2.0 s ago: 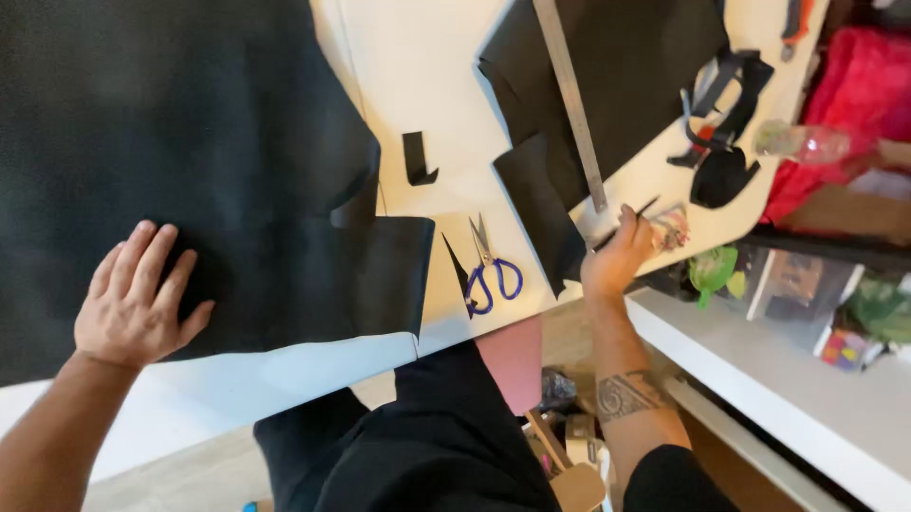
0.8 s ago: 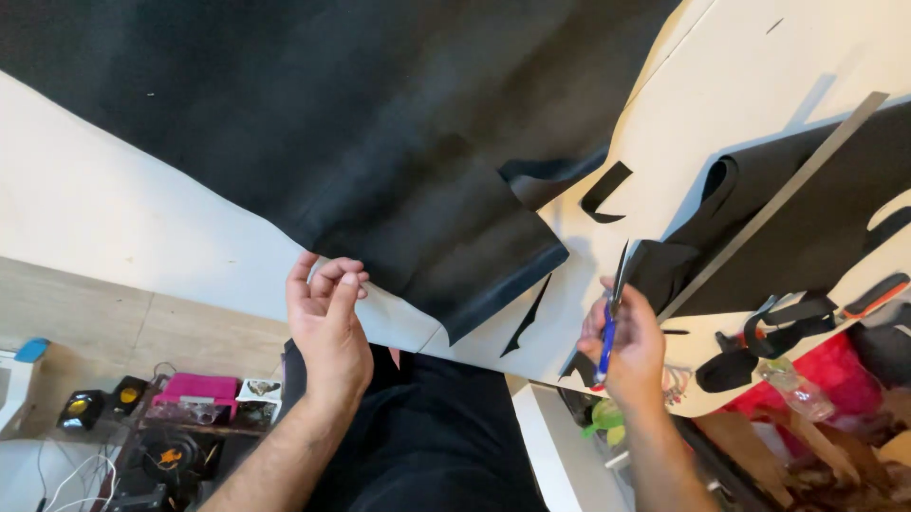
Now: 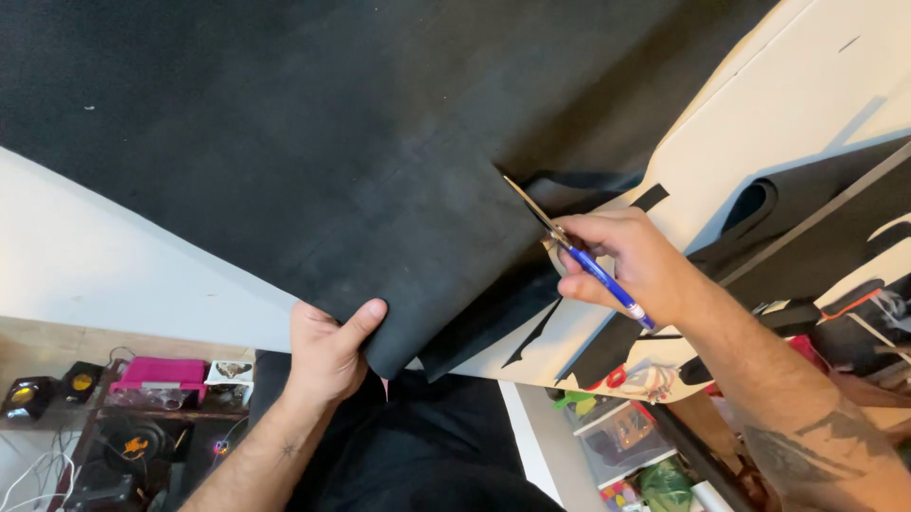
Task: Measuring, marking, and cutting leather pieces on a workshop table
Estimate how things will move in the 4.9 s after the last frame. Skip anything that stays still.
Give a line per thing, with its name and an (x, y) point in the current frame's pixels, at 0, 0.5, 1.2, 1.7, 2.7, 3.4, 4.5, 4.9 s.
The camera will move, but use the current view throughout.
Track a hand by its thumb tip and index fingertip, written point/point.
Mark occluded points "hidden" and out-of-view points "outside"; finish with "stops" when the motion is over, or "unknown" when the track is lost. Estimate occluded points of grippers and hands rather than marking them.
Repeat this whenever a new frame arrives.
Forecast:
blue-handled scissors: (569, 245) (552, 228) (551, 233) (552, 233) (550, 225) (550, 227) (391, 436) (231, 388)
large black leather hide: (327, 142) (324, 139) (326, 149) (324, 153) (319, 158) (323, 161) (285, 49) (239, 73)
left hand: (380, 293)/(368, 276) (382, 297)/(372, 285) (387, 304)/(379, 297) (384, 293)/(375, 288) (388, 301)/(383, 288) (388, 300)/(383, 289) (202, 251)/(200, 248) (254, 287)/(227, 285)
right hand: (545, 285)/(567, 272) (527, 254)/(544, 242) (524, 246)/(543, 248) (526, 239)/(546, 249) (522, 240)/(533, 236) (523, 234)/(544, 242) (368, 470)/(366, 429) (194, 399)/(191, 359)

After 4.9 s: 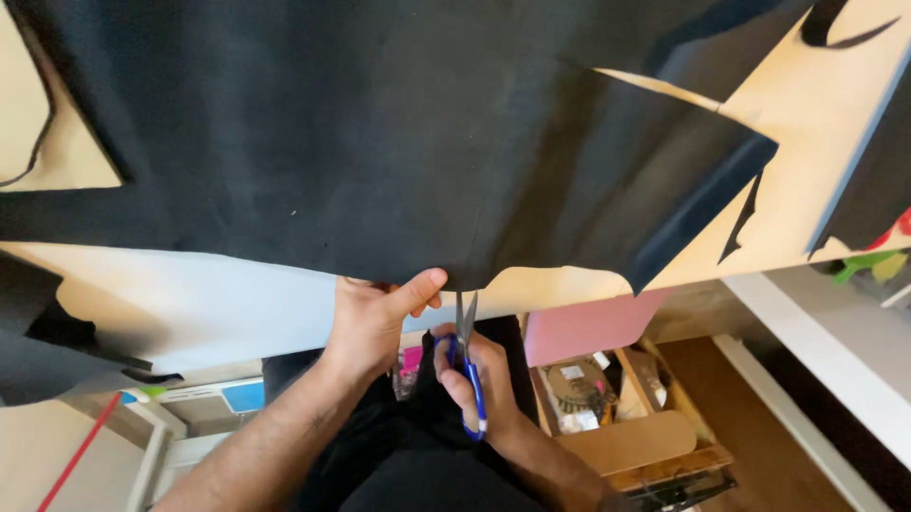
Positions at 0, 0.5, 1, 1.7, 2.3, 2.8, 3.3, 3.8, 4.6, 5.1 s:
blue-handled scissors: (464, 356) (449, 327) (450, 328) (449, 326) (448, 325) (455, 309) (462, 297) (467, 289) (470, 280) (473, 274)
large black leather hide: (356, 121) (359, 162) (357, 174) (360, 175) (357, 171) (354, 171) (355, 169) (354, 163) (344, 155) (344, 147)
left hand: (445, 276)/(426, 282) (444, 285)/(429, 276) (451, 281)/(437, 283) (448, 278)/(433, 282) (419, 269)/(420, 284) (424, 274)/(421, 304) (421, 274)/(415, 312) (413, 282)/(414, 314) (413, 286)/(425, 300) (415, 287)/(427, 299)
right hand: (443, 370)/(430, 342) (425, 336)/(422, 348) (428, 332)/(421, 350) (430, 329)/(419, 345) (425, 326)/(413, 334) (430, 309)/(422, 335) (432, 297)/(430, 331) (434, 290)/(434, 327) (439, 285)/(443, 323) (447, 278)/(445, 317)

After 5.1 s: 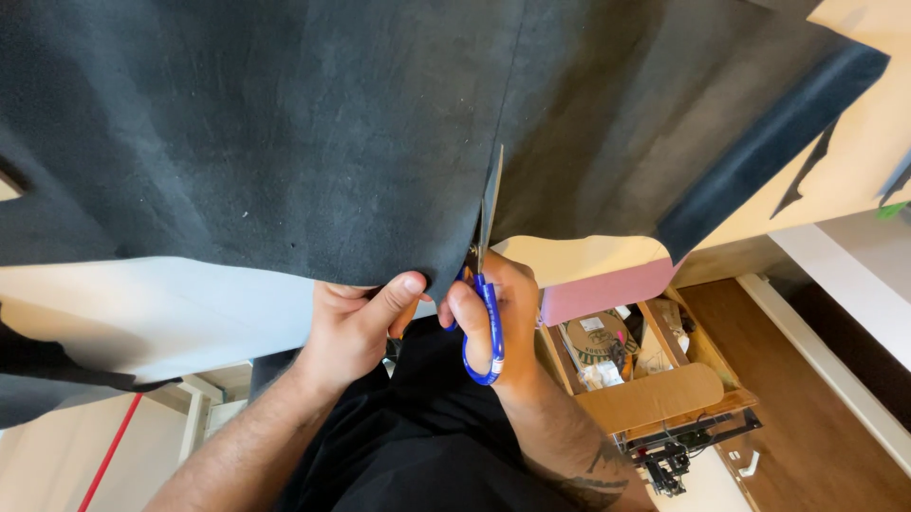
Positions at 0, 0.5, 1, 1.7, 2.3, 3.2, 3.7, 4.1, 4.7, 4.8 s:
blue-handled scissors: (480, 267) (477, 272) (482, 253) (488, 235) (488, 233) (499, 207) (509, 191) (523, 168) (524, 158) (528, 145)
large black leather hide: (313, 121) (313, 121) (306, 119) (309, 124) (300, 120) (305, 99) (295, 69) (291, 43) stops
left hand: (415, 281)/(430, 293) (415, 283)/(429, 298) (414, 285)/(428, 300) (415, 285)/(427, 300) (414, 286)/(427, 298) (416, 287)/(427, 301) (424, 287)/(395, 332) (426, 286)/(393, 329) (427, 286)/(401, 334) (426, 285)/(401, 333)
right hand: (449, 278)/(451, 317) (439, 271)/(452, 326) (443, 265)/(446, 308) (452, 247)/(457, 276) (455, 242)/(464, 288) (461, 211)/(470, 271) (474, 194)/(479, 254) (491, 183)/(488, 239) (488, 166)/(483, 220) (490, 156)/(489, 218)

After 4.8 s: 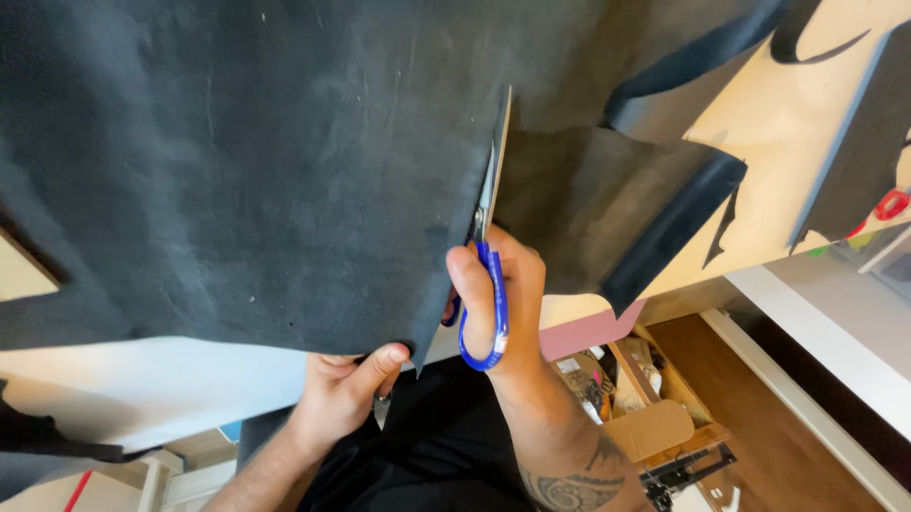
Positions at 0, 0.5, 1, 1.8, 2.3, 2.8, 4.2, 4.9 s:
blue-handled scissors: (483, 236) (479, 238) (473, 306) (649, 314) (750, 252) (837, 205) (797, 172) (817, 176)
large black leather hide: (292, 149) (288, 156) (257, 152) outside stops
rectangular black leather piece: hidden hidden (591, 224) (577, 244) (572, 255) (572, 255) (569, 229) (569, 229)
left hand: (403, 345)/(381, 390) (402, 346)/(378, 390) (398, 346)/(391, 383) (536, 329)/(516, 290) (544, 322)/(518, 294) (552, 329)/(531, 301) unknown
right hand: (452, 249)/(455, 291) (454, 244)/(458, 291) (452, 333)/(437, 324) (616, 342)/(636, 286) (739, 263)/(802, 258) (813, 255)/(847, 222) (741, 232)/(804, 182) (777, 247)/(843, 196)

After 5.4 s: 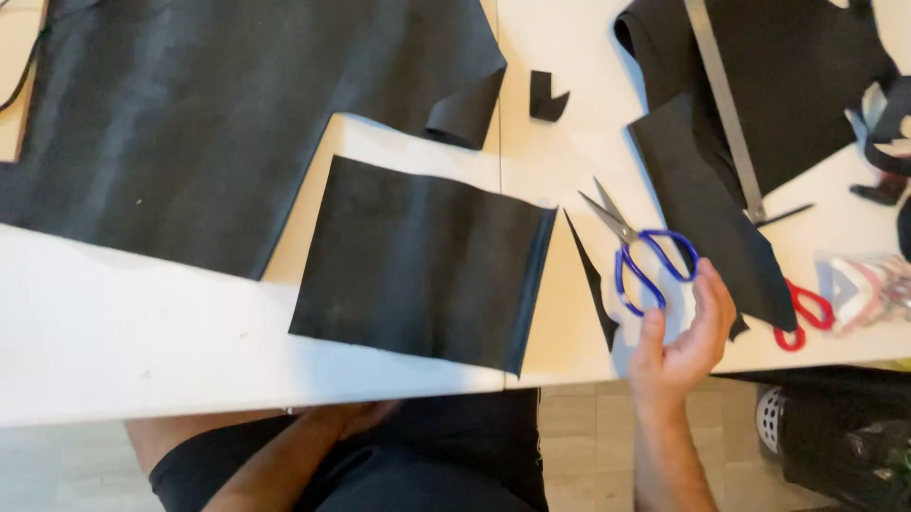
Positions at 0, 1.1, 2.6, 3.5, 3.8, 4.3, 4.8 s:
rectangular black leather piece: (423, 265) (397, 312) (417, 351) (449, 311) (469, 315) (441, 291) (384, 257)
steel ruler: (723, 100) (723, 100) (723, 100) (723, 100) (701, 133) (610, 212) (502, 306)
left hand: (404, 403)/(408, 393) (434, 382)/(398, 320) (418, 231)/(398, 233) (415, 482)/(359, 415) (433, 418)/(442, 395) (439, 439)/(447, 319) (427, 395)/(386, 283)
right hand: (653, 315)/(694, 281) (540, 332)/(515, 328) (594, 402)/(580, 377) (607, 381)/(599, 364) (725, 154)/(738, 148) (769, 177)/(763, 177) (573, 507)/(565, 466)

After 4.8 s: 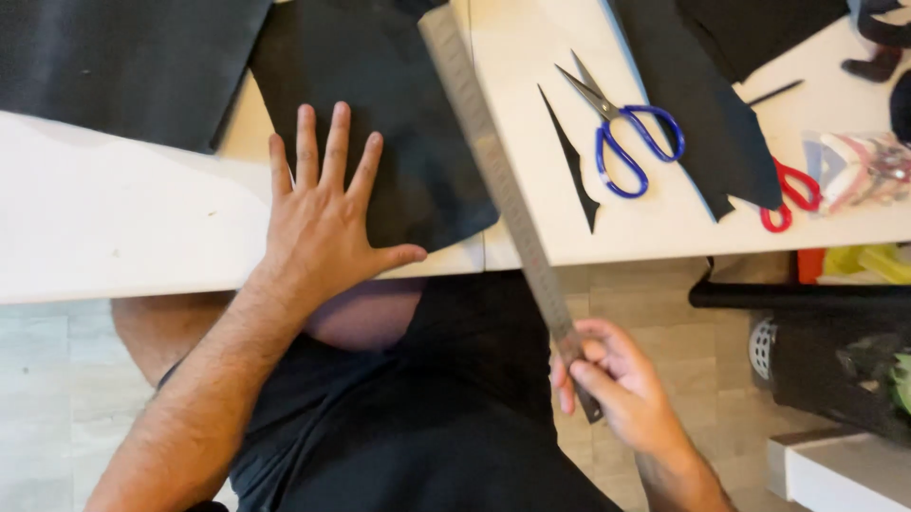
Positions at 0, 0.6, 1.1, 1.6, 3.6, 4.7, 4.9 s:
rectangular black leather piece: (379, 121) (381, 172) (377, 180) (366, 191) (375, 185) stops
steel ruler: (508, 206) (457, 174) (459, 175) (459, 173) (455, 151) stops
left hand: (426, 255)/(379, 133) (449, 192)/(416, 107) (460, 189)/(427, 97) (458, 197)/(421, 99) (452, 172)/(417, 89) stops
right hand: (576, 362)/(569, 324) (506, 322)/(500, 282) (508, 335)/(495, 338) (505, 329)/(492, 331) (495, 311)/(470, 304) stops

